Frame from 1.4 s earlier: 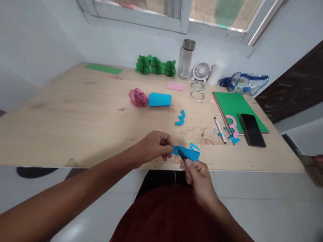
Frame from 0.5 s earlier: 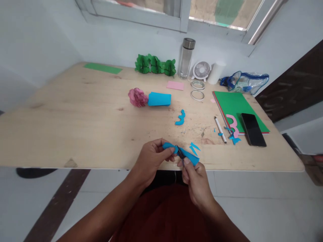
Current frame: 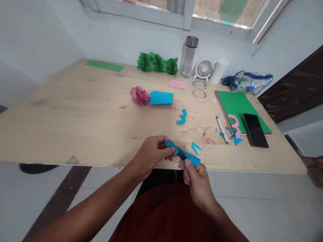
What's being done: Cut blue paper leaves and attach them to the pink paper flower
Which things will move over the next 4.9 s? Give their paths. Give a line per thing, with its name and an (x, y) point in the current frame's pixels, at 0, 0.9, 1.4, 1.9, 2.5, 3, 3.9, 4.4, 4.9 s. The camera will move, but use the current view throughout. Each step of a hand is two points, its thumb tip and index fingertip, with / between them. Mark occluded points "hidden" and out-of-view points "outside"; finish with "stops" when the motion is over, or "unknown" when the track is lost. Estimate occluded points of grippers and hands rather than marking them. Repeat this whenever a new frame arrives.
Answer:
thread snips with black blades: (183, 157) (182, 157) (182, 157) (183, 156) (192, 157) (196, 154) (221, 153) stops
large blue paper piece: (190, 158) (190, 158) (191, 157) (199, 148) (199, 148) (199, 148) (199, 148) (199, 148) (200, 151)
small blue paper leaf: hidden hidden hidden (171, 146) (179, 155) (176, 152) (187, 138) stops
small blue paper leaf: hidden hidden hidden hidden hidden (184, 157) (208, 152) stops
left hand: (178, 150)/(175, 152) (177, 152)/(177, 144) (178, 152)/(178, 143) (177, 150)/(176, 142) (186, 161)/(182, 156) (182, 153)/(181, 156) (187, 140)/(189, 141) (182, 135)/(185, 133) (196, 147)/(191, 153)
right hand: (185, 159)/(180, 169) (184, 159)/(179, 169) (184, 158)/(179, 167) (186, 157)/(179, 166) (184, 161)/(185, 165) (189, 158)/(193, 166) (213, 155)/(215, 161) stops

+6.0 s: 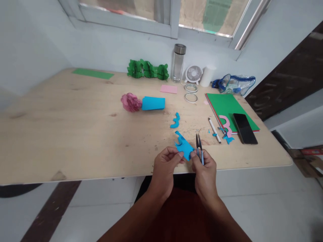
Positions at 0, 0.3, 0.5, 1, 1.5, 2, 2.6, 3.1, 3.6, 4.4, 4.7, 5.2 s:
thread snips with black blades: (200, 149) (198, 148) (197, 148) (196, 148) (196, 147) (197, 148) (198, 148) (197, 148) (193, 149) (192, 148) (196, 148) (195, 151)
large blue paper piece: (185, 147) (183, 146) (182, 146) (179, 146) (178, 149) (177, 151) (178, 152) (178, 152) (174, 152) (176, 153) stops
left hand: (184, 154)/(181, 155) (183, 152)/(179, 154) (182, 152)/(178, 154) (180, 150)/(174, 146) (179, 151)/(173, 149) (178, 152)/(173, 152) (176, 152)/(179, 159) (179, 154)/(176, 156) (176, 153)/(172, 157) (178, 155)/(175, 158) (180, 154)/(177, 157) (181, 155)/(177, 155)
right hand: (192, 152)/(194, 159) (191, 152)/(192, 157) (190, 151)/(192, 158) (188, 150)/(190, 149) (188, 151)/(192, 158) (187, 153)/(191, 159) (188, 153)/(192, 160) (187, 153)/(191, 160) (189, 153)/(188, 160) (194, 153)/(193, 165) (191, 153)/(192, 159) (187, 156)/(189, 161)

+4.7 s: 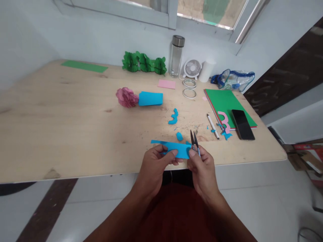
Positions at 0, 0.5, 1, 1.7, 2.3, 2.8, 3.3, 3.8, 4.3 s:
thread snips with black blades: (195, 145) (194, 147) (195, 147) (195, 144) (188, 154) (188, 150) stops
large blue paper piece: (177, 150) (177, 150) (178, 148) (173, 144) (172, 138) stops
left hand: (179, 151)/(175, 154) (180, 151)/(176, 152) (181, 151)/(178, 152) (178, 147)/(175, 151) (178, 140)/(176, 142) (179, 141)/(179, 143) stops
right hand: (190, 150)/(191, 155) (186, 153)/(188, 157) (186, 152)/(188, 158) (190, 149)/(187, 153) (190, 152)/(184, 163) (191, 150)/(188, 163) (192, 151)/(185, 161) (192, 151)/(183, 159) (191, 152)/(183, 162)

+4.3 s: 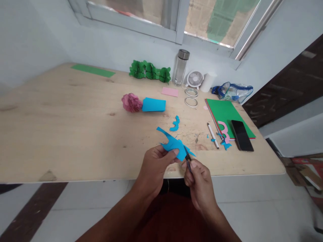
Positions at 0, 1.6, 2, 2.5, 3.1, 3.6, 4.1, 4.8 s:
large blue paper piece: (175, 147) (179, 148) (179, 149) (178, 149) (180, 151) stops
left hand: (181, 150)/(180, 151) (184, 153)/(184, 154) (184, 153)/(184, 155) (182, 155)/(183, 155) (184, 157)/(184, 158) (183, 158)/(184, 158) (183, 157)/(182, 158) (184, 159)/(186, 160)

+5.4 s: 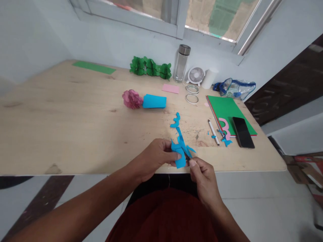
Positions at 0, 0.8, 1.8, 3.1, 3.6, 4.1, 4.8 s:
thread snips with black blades: (187, 157) (187, 158) (188, 158) (188, 157) (205, 158) (193, 148) (193, 139)
large blue paper piece: (180, 151) (179, 154) (178, 153) (178, 153) (178, 152) (182, 151) (178, 138)
left hand: (182, 159)/(184, 160) (181, 160)/(184, 161) (183, 160)/(183, 160) (183, 161)/(183, 162) (180, 159)/(179, 162) (180, 159)/(181, 162) (179, 143)/(178, 143)
right hand: (190, 161)/(184, 170) (190, 162)/(184, 172) (190, 163)/(185, 172) (191, 163)/(185, 172) (197, 164)/(195, 161) (184, 152)/(187, 158) (181, 139)/(185, 148)

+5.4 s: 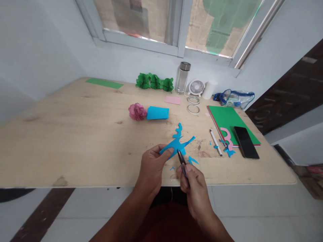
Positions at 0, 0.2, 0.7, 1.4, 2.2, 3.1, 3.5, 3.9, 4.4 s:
large blue paper piece: (175, 147) (174, 146) (175, 145) (178, 149) (179, 151) (180, 152) (180, 152) (180, 153) (177, 152)
left hand: (175, 149)/(173, 150) (175, 149)/(173, 150) (175, 149)/(173, 150) (179, 152)/(176, 155) (180, 153)/(177, 156) (182, 154)/(178, 158) (182, 154)/(178, 158) (183, 155)/(179, 159) (179, 154)/(175, 159)

